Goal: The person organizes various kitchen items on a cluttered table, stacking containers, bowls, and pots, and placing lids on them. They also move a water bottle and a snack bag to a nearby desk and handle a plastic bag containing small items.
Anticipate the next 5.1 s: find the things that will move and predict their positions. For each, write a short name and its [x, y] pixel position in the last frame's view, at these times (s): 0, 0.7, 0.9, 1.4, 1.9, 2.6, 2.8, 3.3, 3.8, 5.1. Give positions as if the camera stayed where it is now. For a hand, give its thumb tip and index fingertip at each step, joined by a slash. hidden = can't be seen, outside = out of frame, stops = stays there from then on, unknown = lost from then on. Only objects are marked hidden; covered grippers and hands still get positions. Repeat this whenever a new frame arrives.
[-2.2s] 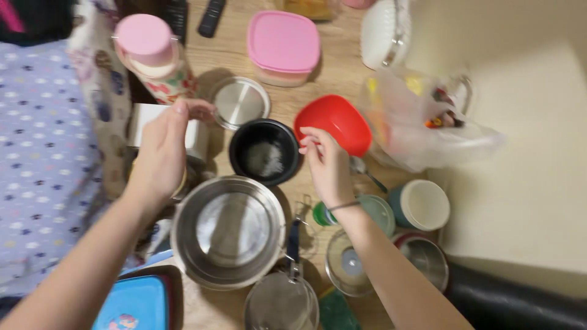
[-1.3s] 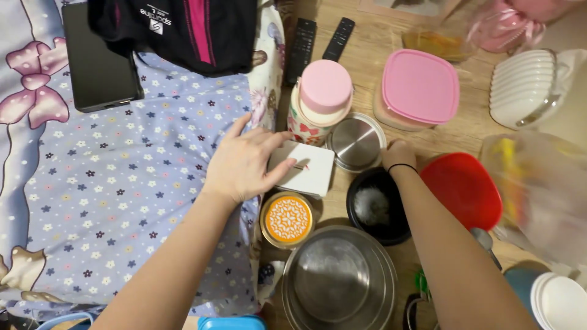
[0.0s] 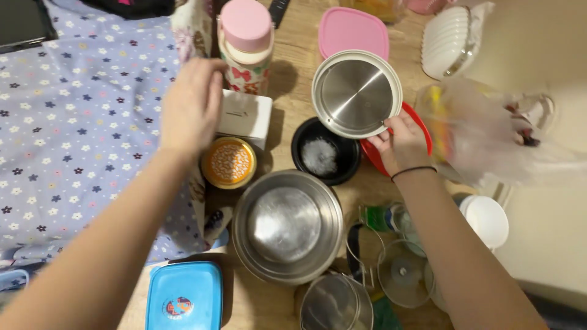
white lid with steel lining: [357, 94] [502, 308] outside outside [465, 329] [457, 321] [460, 325] outside outside outside
white food container with red rim: [435, 289] [435, 289] [435, 289] [435, 289] [435, 289] [438, 312] [441, 313] [448, 313] [496, 329] outside
left hand: [220, 78]/[220, 69] [436, 249]/[436, 240] [452, 291]/[439, 275] [431, 317]/[415, 299] [425, 314]/[406, 285] [436, 304]/[408, 277] [440, 304]/[419, 282] [474, 313]/[437, 281] [483, 305]/[471, 281] outside
right hand: [387, 120]/[384, 108] [508, 315]/[500, 283] outside outside outside/[462, 314] [454, 307]/[454, 299] [459, 312]/[454, 301] [482, 317]/[467, 299] outside outside

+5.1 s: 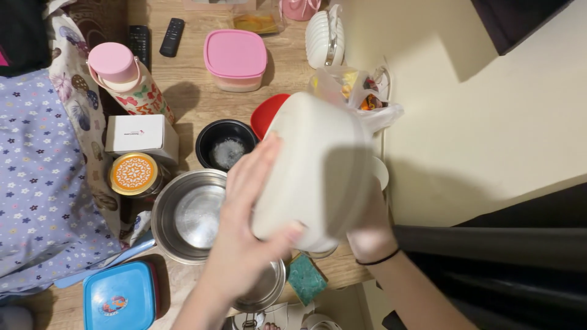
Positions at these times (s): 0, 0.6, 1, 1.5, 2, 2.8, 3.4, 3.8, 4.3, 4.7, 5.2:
white lid with steel lining: [349, 179] [313, 178] [300, 175] [300, 170] [381, 197] [386, 223] [374, 205] stops
white food container with red rim: [298, 170] [254, 163] [250, 163] [262, 164] [359, 201] [374, 223] [366, 207] stops
glass lid with grey knob: [319, 249] [319, 249] [319, 249] [319, 249] [319, 249] [319, 249] [349, 197] [352, 186] [259, 134] [208, 126] [202, 111]
left hand: [301, 233]/[276, 149] [225, 203]/[269, 175] [227, 219]/[246, 184] [234, 174]/[281, 164] [326, 187]/[333, 190] [308, 219]/[286, 206] [303, 224]/[298, 217] [316, 219]/[314, 214] [280, 172]/[284, 163] [207, 144]/[215, 138] [181, 140]/[192, 137]
right hand: [337, 173]/[332, 158] [314, 197]/[338, 158] [311, 173]/[319, 170] [346, 172]/[323, 169] [401, 221]/[385, 217] [388, 245]/[380, 249] [369, 265]/[358, 262] [345, 251]/[334, 246] [323, 178]/[316, 175] [275, 136]/[270, 137] [232, 123]/[234, 115]

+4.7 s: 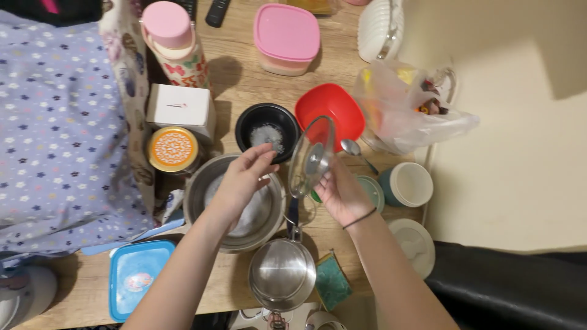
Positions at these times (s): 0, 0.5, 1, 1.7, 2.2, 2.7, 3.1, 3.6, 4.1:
glass lid with grey knob: [312, 158] [272, 121] [270, 123] [276, 115] stops
mint green lid with loop: [371, 193] [371, 193] [371, 193] [371, 193] [371, 193] [360, 203] [370, 193] [474, 213] [486, 209]
left hand: [267, 155]/[271, 147] [230, 139]/[240, 137] [238, 141]/[245, 139] [277, 135]/[286, 135] [327, 136]/[337, 135] [349, 134]/[361, 134] [385, 142]/[395, 143] [413, 229]/[416, 228] [389, 211]/[396, 202]
right hand: [331, 157]/[324, 155] [276, 127]/[280, 119] [270, 125]/[277, 111] [328, 116]/[325, 113] [383, 181]/[378, 178] [380, 192]/[380, 192] [385, 191]/[389, 183] [480, 210]/[491, 201] [480, 209]/[500, 198]

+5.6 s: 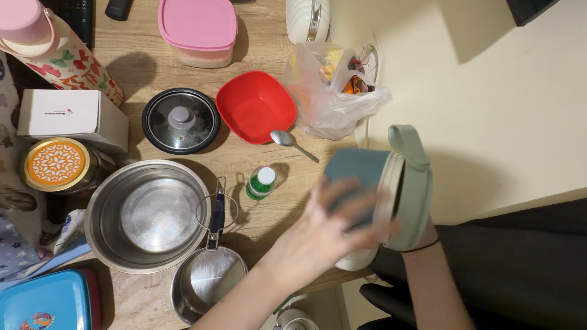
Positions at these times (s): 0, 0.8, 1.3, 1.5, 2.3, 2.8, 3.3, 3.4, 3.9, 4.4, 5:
white lid with steel lining: [356, 258] [356, 258] [356, 258] [356, 258] [356, 258] [329, 226] [325, 197] [325, 209] stops
white food container with red rim: [349, 260] [349, 260] [349, 260] [349, 260] [331, 241] [320, 228] [317, 201] [318, 210] stops
mint green lid with loop: [412, 192] [358, 178] [383, 185] [388, 194] [368, 222] [359, 223] [353, 188] [354, 188] [362, 201] stops
blue jar with white interior: [362, 188] [308, 180] [329, 186] [332, 190] [342, 226] [341, 229] [335, 196] [336, 197] [337, 206] stops
small bottle of green dish soap: [261, 182] [261, 182] [261, 182] [261, 182] [261, 182] [261, 182] [261, 182] [261, 182] [261, 182] [261, 182] [277, 179]
left hand: [362, 245]/[397, 221] [295, 180]/[292, 144] [330, 254]/[320, 139] [331, 256]/[314, 132] [349, 258]/[322, 205] [320, 236]/[349, 245] [316, 212]/[331, 222] [317, 216]/[322, 224] [278, 221]/[283, 220] [285, 225]/[292, 224] [276, 179]/[277, 161]
right hand: [410, 172]/[389, 157] [373, 176]/[353, 143] [390, 155]/[336, 145] [408, 154]/[334, 155] [354, 232]/[377, 183] [342, 247]/[366, 193] [333, 213]/[354, 164] [332, 214]/[356, 163] [328, 220]/[328, 211] [339, 223]/[335, 210] [296, 274]/[304, 268]

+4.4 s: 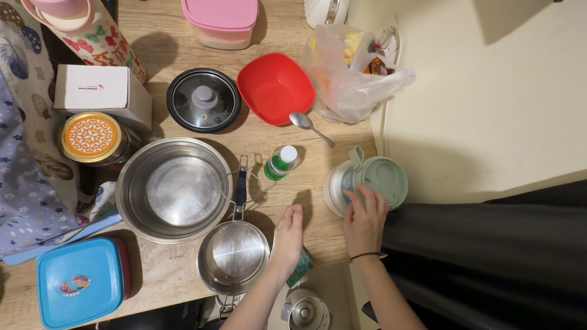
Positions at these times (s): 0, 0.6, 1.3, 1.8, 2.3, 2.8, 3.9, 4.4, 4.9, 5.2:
green sponge: [301, 268] [292, 258] [296, 217] [303, 211] [311, 205] stops
small bottle of green dish soap: [281, 162] [295, 161] [309, 159] [311, 154] [304, 149] stops
small steel pot with handle: [233, 257] [233, 257] [233, 257] [233, 257] [233, 257] [233, 257] [255, 232] [261, 225] [248, 208] [261, 190]
large steel bowl: [174, 190] [174, 190] [174, 190] [174, 190] [174, 190] [174, 190] [174, 190] [156, 220] [155, 206] [155, 206]
left hand: [297, 207]/[303, 207] [292, 161]/[294, 142] [309, 164]/[311, 143] [309, 164]/[306, 147] [290, 151]/[289, 145] [185, 252]/[192, 257] [195, 248]/[213, 245] [175, 266]/[183, 262] [149, 274]/[161, 281] [44, 290]/[74, 299]
right hand: [351, 208]/[349, 195] [300, 256]/[308, 251] [307, 219]/[309, 217] [308, 218]/[316, 205] [287, 224]/[290, 228] [294, 221]/[286, 222] [296, 196]/[294, 194] [289, 212]/[299, 204] [271, 195]/[284, 184] [185, 223]/[200, 220]

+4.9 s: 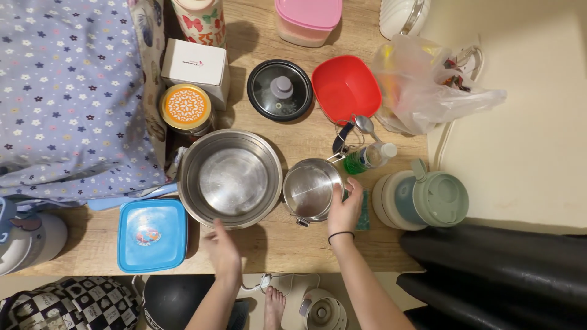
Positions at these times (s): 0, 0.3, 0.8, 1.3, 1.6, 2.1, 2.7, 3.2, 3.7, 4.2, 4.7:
small steel pot with handle: [313, 189] [326, 177] stops
blue cutlery case with pink tray: [133, 196] [133, 196] [144, 191] [112, 211] [102, 215] [186, 170] [262, 153] [290, 136] [305, 140] [300, 167] [279, 202]
metal spoon: [368, 128] [368, 128] [368, 128] [368, 128] [368, 128] [368, 128] [368, 128] [368, 128] [396, 75] [330, 61] [349, 46]
left hand: [217, 222]/[220, 230] [150, 208]/[165, 223] [118, 208]/[114, 188] [111, 244]/[81, 225] [60, 265]/[34, 218] [176, 202]/[162, 174] [268, 152]/[269, 148] [293, 122]/[295, 123] [312, 131]/[301, 106] [303, 151]/[304, 136] [284, 198]/[288, 178]
right hand: [336, 182]/[348, 176] [275, 185]/[285, 186] [221, 180]/[226, 175] [192, 193]/[200, 180] [167, 174]/[172, 163] [220, 141]/[215, 133] [401, 97]/[395, 95] [387, 128]/[373, 127] [393, 91]/[385, 91] [325, 84]/[321, 90] [335, 60]/[332, 80]

